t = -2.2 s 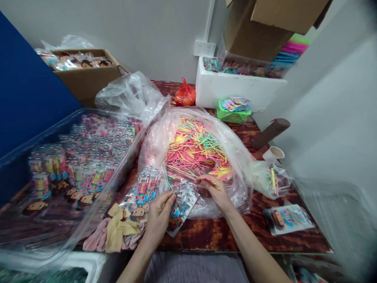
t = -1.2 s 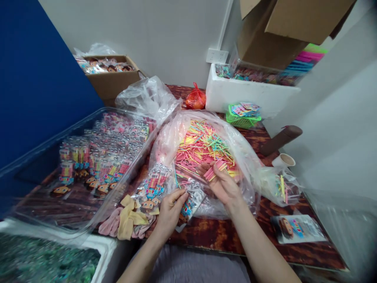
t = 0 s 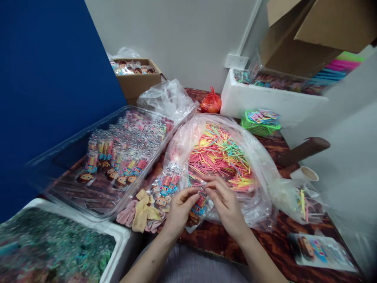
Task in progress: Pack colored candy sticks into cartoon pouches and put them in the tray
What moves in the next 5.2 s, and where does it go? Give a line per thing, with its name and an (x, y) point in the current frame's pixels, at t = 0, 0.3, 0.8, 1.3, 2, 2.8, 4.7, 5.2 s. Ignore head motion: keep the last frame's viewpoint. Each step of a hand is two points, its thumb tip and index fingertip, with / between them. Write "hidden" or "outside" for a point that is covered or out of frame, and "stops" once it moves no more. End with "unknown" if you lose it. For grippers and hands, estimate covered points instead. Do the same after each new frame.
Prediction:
cartoon candy pouch: (198, 208) (196, 212) (171, 179) (175, 175) (167, 182) (169, 193) (108, 169) (106, 170)
stack of filled cartoon pouches: (167, 186) (167, 186) (170, 182) (174, 177) (166, 183) (165, 195) (106, 169) (107, 167)
left hand: (198, 195)/(200, 191) (198, 196)/(200, 193) (173, 171)/(172, 171) (175, 186)/(164, 165) (175, 195)/(165, 172) (172, 209)/(161, 173) (107, 166)/(99, 166) unknown
right hand: (206, 189)/(202, 190) (199, 196)/(192, 195) (205, 203)/(200, 204) (190, 177)/(188, 169) (176, 181)/(173, 179) (162, 199)/(160, 178) unknown

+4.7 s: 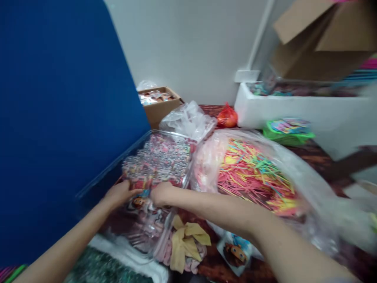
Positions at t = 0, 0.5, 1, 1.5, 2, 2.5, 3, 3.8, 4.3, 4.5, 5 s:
cartoon candy pouch: (141, 194) (148, 200) (154, 199) (154, 199) hidden hidden hidden hidden hidden hidden hidden
cartoon candy pouch: (239, 248) (239, 248) (239, 248) (241, 238) (238, 235) (237, 235) (238, 236) (239, 232) (227, 223) (228, 221) (233, 225)
large clear bag of candy sticks: (256, 181) (256, 181) (256, 181) (256, 181) (256, 181) (256, 181) (256, 181) (244, 179) (241, 180) (240, 181) (248, 182)
small clear bag of pale sticks: outside outside outside outside outside (370, 222) outside outside stops

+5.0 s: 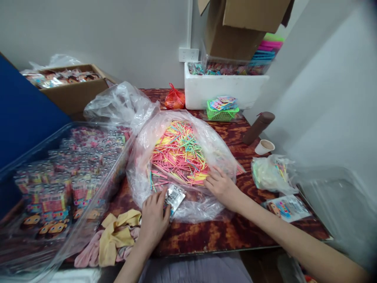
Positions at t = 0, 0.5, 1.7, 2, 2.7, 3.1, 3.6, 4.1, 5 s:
cartoon candy pouch: (171, 202) (172, 205) (179, 209) (180, 210) (177, 212) (179, 211) (175, 214) (171, 208) (171, 206)
bunch of yellow candy sticks: hidden hidden hidden hidden hidden hidden (203, 176) (198, 190) (200, 202)
left hand: (167, 202)/(167, 187) (167, 206)/(169, 190) (185, 203)/(183, 211) (181, 208)/(179, 213) (174, 202)/(176, 210) (188, 219)/(194, 225) (178, 208)/(183, 212) (168, 198)/(172, 200) (168, 194)/(167, 196)
right hand: (206, 185)/(205, 187) (215, 188)/(212, 190) (188, 200)/(188, 203) (186, 200)/(190, 206) (209, 179)/(203, 178) (208, 179)/(203, 181) (204, 178)/(200, 178) (197, 191)/(195, 195) (194, 200)/(191, 204)

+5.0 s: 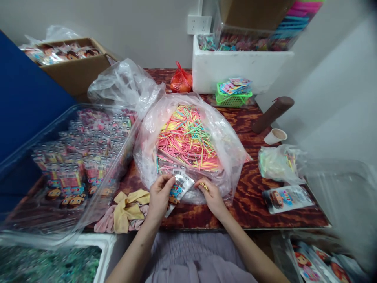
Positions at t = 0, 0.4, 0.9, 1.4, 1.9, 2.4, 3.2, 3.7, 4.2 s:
cartoon candy pouch: (177, 189) (174, 191) (173, 192) (173, 194) (175, 196) (174, 197) (170, 197) (175, 199) (182, 202)
bunch of yellow candy sticks: (204, 187) (203, 188) (203, 187) (203, 187) (213, 163) (200, 162) (200, 160) (205, 184) (208, 168)
left hand: (174, 178)/(173, 180) (171, 177)/(173, 178) (169, 177)/(171, 178) (171, 185)/(174, 187) (173, 192)/(176, 194) (172, 192)/(175, 194) (165, 192)/(168, 193) (175, 193)/(178, 196) (184, 194)/(186, 198)
right hand: (199, 185)/(196, 188) (198, 186)/(194, 187) (198, 185)/(194, 188) (198, 185)/(195, 188) (214, 167)/(209, 171) (203, 164)/(199, 165) (200, 158)/(194, 160) (199, 185)/(196, 184) (208, 159)/(208, 160)

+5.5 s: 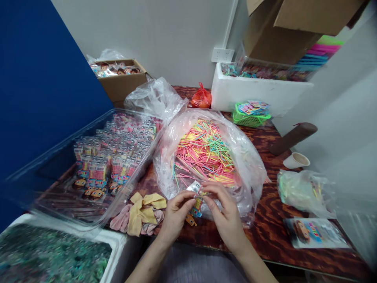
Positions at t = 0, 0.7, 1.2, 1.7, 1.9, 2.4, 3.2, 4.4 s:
cartoon candy pouch: (196, 207) (202, 214) (209, 220) (187, 217) (183, 217) (167, 197) (162, 177) (161, 176)
bunch of yellow candy sticks: (199, 202) (206, 208) (213, 212) (189, 212) (183, 214) (166, 189) hidden (164, 170)
left hand: (195, 200)/(198, 198) (207, 200)/(209, 198) (214, 195)/(216, 201) (189, 201)/(191, 204) (185, 201)/(186, 203) (165, 178)/(163, 180) (166, 158)/(165, 153) (193, 198)/(190, 184)
right hand: (205, 198)/(201, 193) (215, 201)/(207, 201) (230, 195)/(223, 194) (199, 209)/(193, 207) (194, 210)/(188, 213) (219, 185)/(213, 184) (229, 180)/(224, 178) (221, 196)/(217, 192)

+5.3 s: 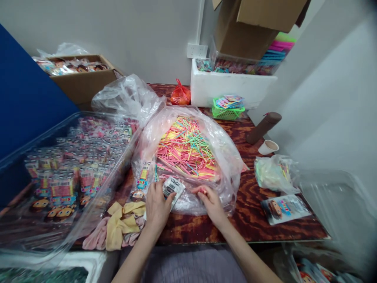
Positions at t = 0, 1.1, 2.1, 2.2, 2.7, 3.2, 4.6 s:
cartoon candy pouch: (170, 193) (172, 200) (179, 194) (178, 195) (172, 199) (177, 199) (166, 194)
bunch of pink and yellow candy sticks: (202, 190) (206, 194) (207, 161) (202, 163) (201, 171) (201, 167) (179, 190)
left hand: (172, 191)/(165, 181) (166, 186)/(163, 184) (186, 186)/(187, 193) (184, 186)/(186, 193) (181, 188)/(181, 192) (183, 190)/(186, 194) (178, 183)/(179, 184)
right hand: (200, 191)/(196, 193) (201, 193)/(198, 195) (208, 155)/(206, 156) (202, 156)/(200, 158) (199, 165)/(197, 167) (202, 159)/(201, 161) (186, 187)/(182, 187)

